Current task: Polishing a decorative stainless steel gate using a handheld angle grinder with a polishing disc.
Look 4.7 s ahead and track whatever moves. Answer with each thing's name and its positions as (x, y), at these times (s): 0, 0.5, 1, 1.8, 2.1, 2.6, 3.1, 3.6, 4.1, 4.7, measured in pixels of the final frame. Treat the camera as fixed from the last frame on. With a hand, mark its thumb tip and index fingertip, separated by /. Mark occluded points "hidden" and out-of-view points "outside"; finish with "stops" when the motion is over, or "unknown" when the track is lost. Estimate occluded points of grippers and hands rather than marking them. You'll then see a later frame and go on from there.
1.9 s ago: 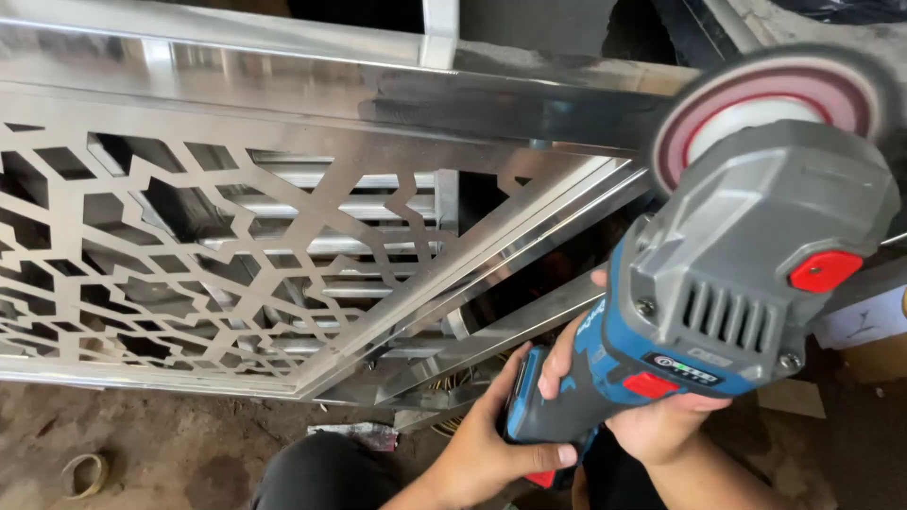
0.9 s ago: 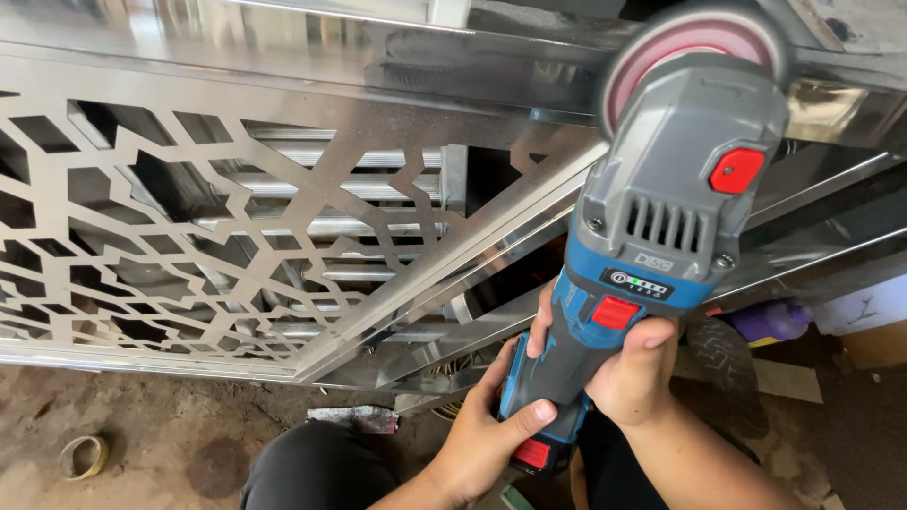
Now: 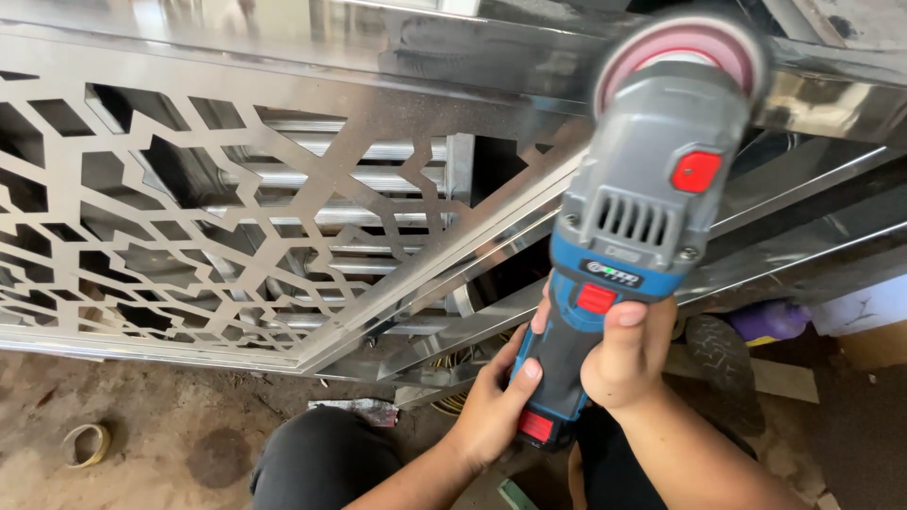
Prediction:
blue and gray cordless angle grinder: (632, 224) (663, 215) (652, 210) (614, 205) (614, 202) (681, 208) (671, 207) (612, 205) (560, 199) (626, 206)
left hand: (534, 363)/(535, 323) (541, 352)/(541, 314) (536, 345)/(538, 306) (514, 344)/(519, 305) (513, 343)/(518, 303) (540, 343)/(542, 302) (539, 340)/(541, 302) (509, 343)/(505, 307) (487, 341)/(487, 306) (521, 340)/(516, 305)
right hand: (626, 307)/(547, 315) (651, 296)/(566, 317) (641, 292)/(559, 304) (596, 292)/(529, 308) (595, 292)/(528, 301) (653, 291)/(571, 296) (645, 290)/(564, 302) (586, 292)/(526, 290) (524, 287)/(495, 305) (582, 289)/(541, 277)

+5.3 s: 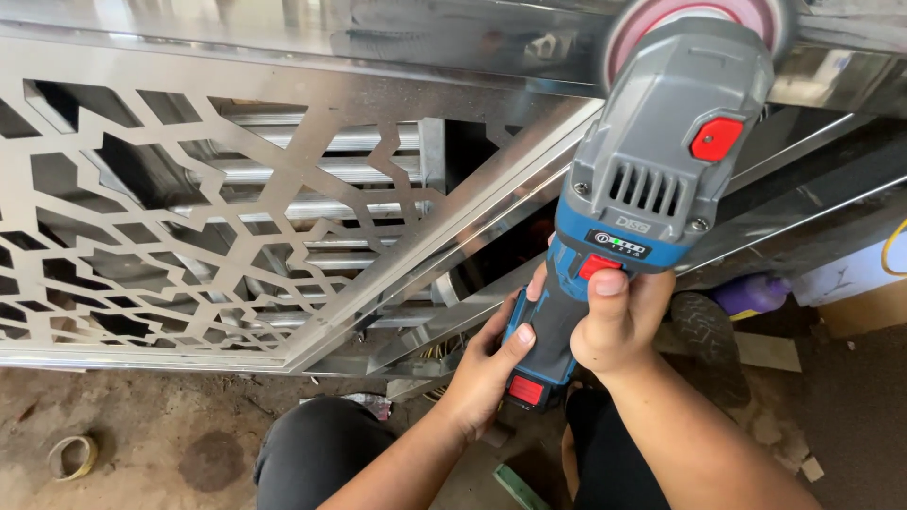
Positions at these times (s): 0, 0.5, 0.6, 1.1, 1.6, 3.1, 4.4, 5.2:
blue and gray cordless angle grinder: (645, 193) (581, 187) (563, 187) (540, 186) (600, 187) (579, 184) (630, 179) (627, 171)
left hand: (527, 327)/(518, 294) (498, 329)/(504, 289) (489, 329)/(493, 289) (478, 333)/(476, 296) (508, 329)/(509, 289) (499, 326)/(500, 284) (517, 332)/(482, 275) (508, 337)/(486, 279)
right hand: (598, 269)/(550, 278) (544, 271)/(507, 294) (531, 270)/(499, 290) (515, 272)/(484, 290) (568, 271)/(523, 289) (544, 270)/(515, 270) (558, 254)/(519, 238) (595, 260)/(534, 219)

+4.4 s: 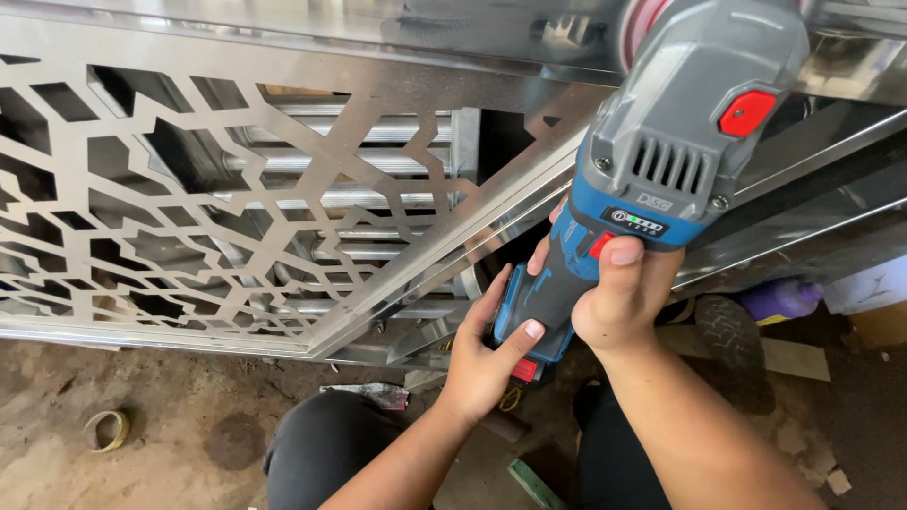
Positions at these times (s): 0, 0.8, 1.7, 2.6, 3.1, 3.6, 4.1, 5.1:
blue and gray cordless angle grinder: (665, 173) (662, 164) (661, 157) (712, 163) (669, 161) (690, 164) (700, 165) (701, 170)
left hand: (541, 325)/(507, 268) (533, 328)/(511, 272) (539, 325)/(517, 271) (563, 328)/(538, 274) (543, 330)/(518, 274) (550, 330)/(525, 277) (558, 330)/(534, 276) (559, 335)/(534, 281)
right hand: (594, 242)/(550, 229) (632, 249)/(567, 210) (649, 250)/(556, 230) (693, 254)/(584, 253) (655, 250)/(551, 258) (673, 258)/(571, 245) (685, 257)/(578, 254) (682, 262)/(580, 245)

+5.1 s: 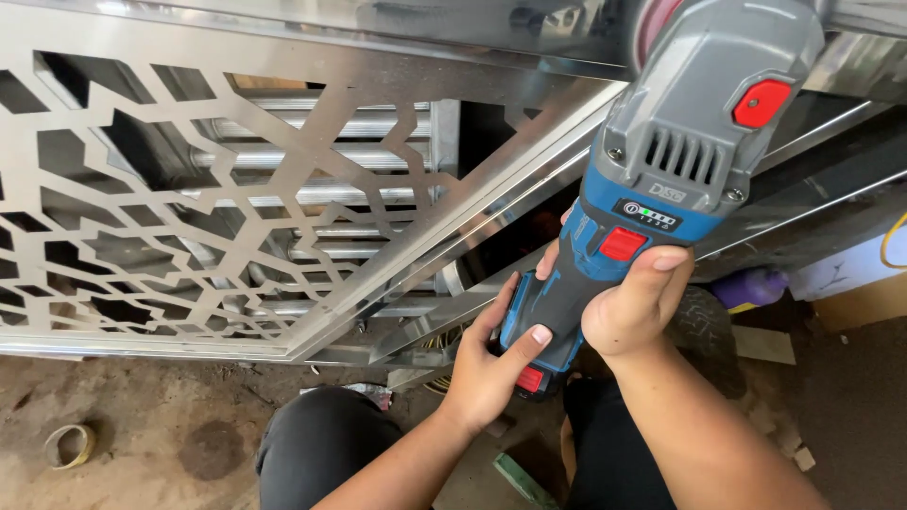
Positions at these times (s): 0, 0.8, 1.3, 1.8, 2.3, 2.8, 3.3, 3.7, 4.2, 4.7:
blue and gray cordless angle grinder: (680, 162) (620, 168) (646, 169) (663, 169) (641, 160) (688, 159) (641, 155) (665, 158) (675, 160) (645, 157)
left hand: (544, 329)/(518, 275) (522, 336)/(498, 283) (534, 334)/(510, 281) (543, 334)/(517, 281) (529, 333)/(502, 279) (547, 331)/(518, 278) (528, 332)/(502, 279) (542, 333)/(513, 278) (551, 331)/(521, 277) (533, 333)/(506, 280)
right hand: (667, 251)/(564, 237) (625, 260)/(537, 259) (646, 263)/(557, 229) (661, 257)/(559, 244) (640, 256)/(543, 241) (678, 253)/(573, 237) (633, 252)/(539, 234) (654, 252)/(559, 238) (672, 252)/(567, 240) (646, 254)/(549, 236)

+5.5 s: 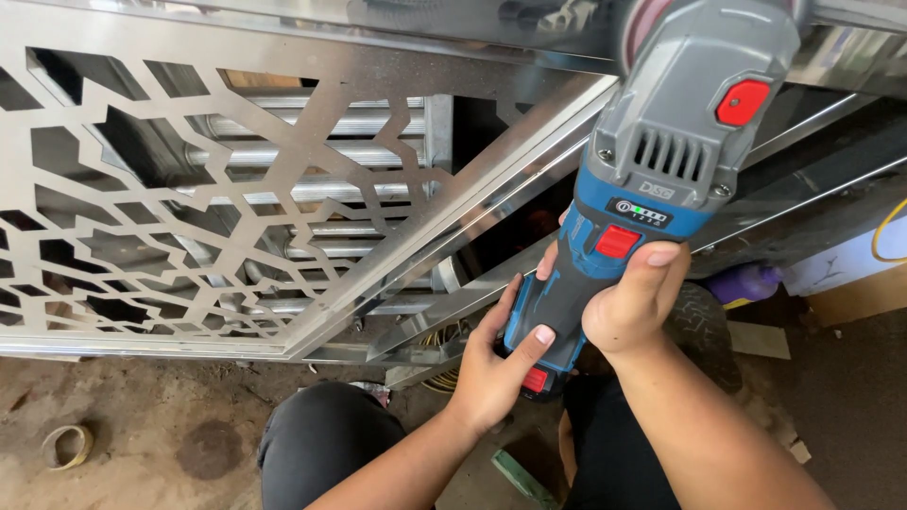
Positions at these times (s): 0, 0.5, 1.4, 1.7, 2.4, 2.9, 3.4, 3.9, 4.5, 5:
blue and gray cordless angle grinder: (666, 159) (625, 169) (677, 191) (686, 190) (658, 203) (596, 201) (610, 189) (645, 193) (593, 188) (651, 185)
left hand: (546, 329)/(519, 275) (532, 334)/(503, 282) (582, 357)/(584, 299) (589, 344)/(582, 307) (576, 337)/(565, 315) (556, 338)/(554, 297) (555, 338)/(545, 311) (576, 336)/(570, 309) (568, 332)/(559, 279) (581, 335)/(569, 312)
right hand: (659, 247)/(567, 236) (599, 255)/(539, 240) (666, 261)/(585, 231) (725, 261)/(586, 225) (685, 269)/(571, 222) (625, 264)/(539, 218) (637, 254)/(539, 218) (673, 256)/(557, 223) (633, 256)/(525, 228) (689, 259)/(563, 213)

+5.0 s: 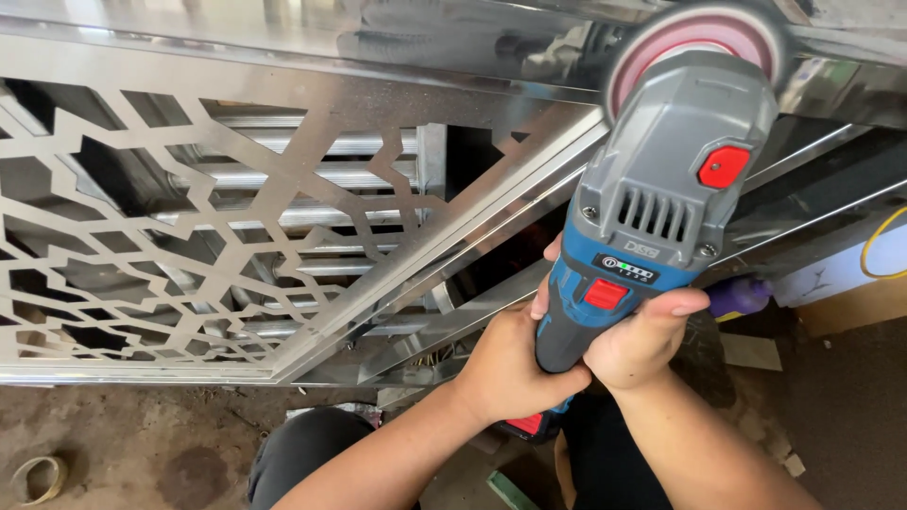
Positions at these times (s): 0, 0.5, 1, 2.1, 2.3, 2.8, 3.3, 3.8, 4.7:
blue and gray cordless angle grinder: (652, 217) (605, 216) (662, 210) (643, 205) (619, 204) (590, 203) (651, 218) (641, 221) (670, 237)
left hand: (580, 367)/(568, 343) (577, 357)/(568, 305) (582, 362)/(560, 345) (580, 349)/(561, 323) (582, 343)/(568, 313) (568, 348)/(558, 312) (584, 355)/(562, 330) (583, 355)/(560, 330) (570, 379)/(555, 333)
right hand: (697, 305)/(562, 246) (658, 300)/(538, 248) (712, 303)/(563, 241) (644, 289)/(584, 247) (634, 298)/(575, 256) (631, 307)/(570, 262) (646, 316)/(587, 269) (685, 307)/(578, 231) (690, 337)/(570, 241)

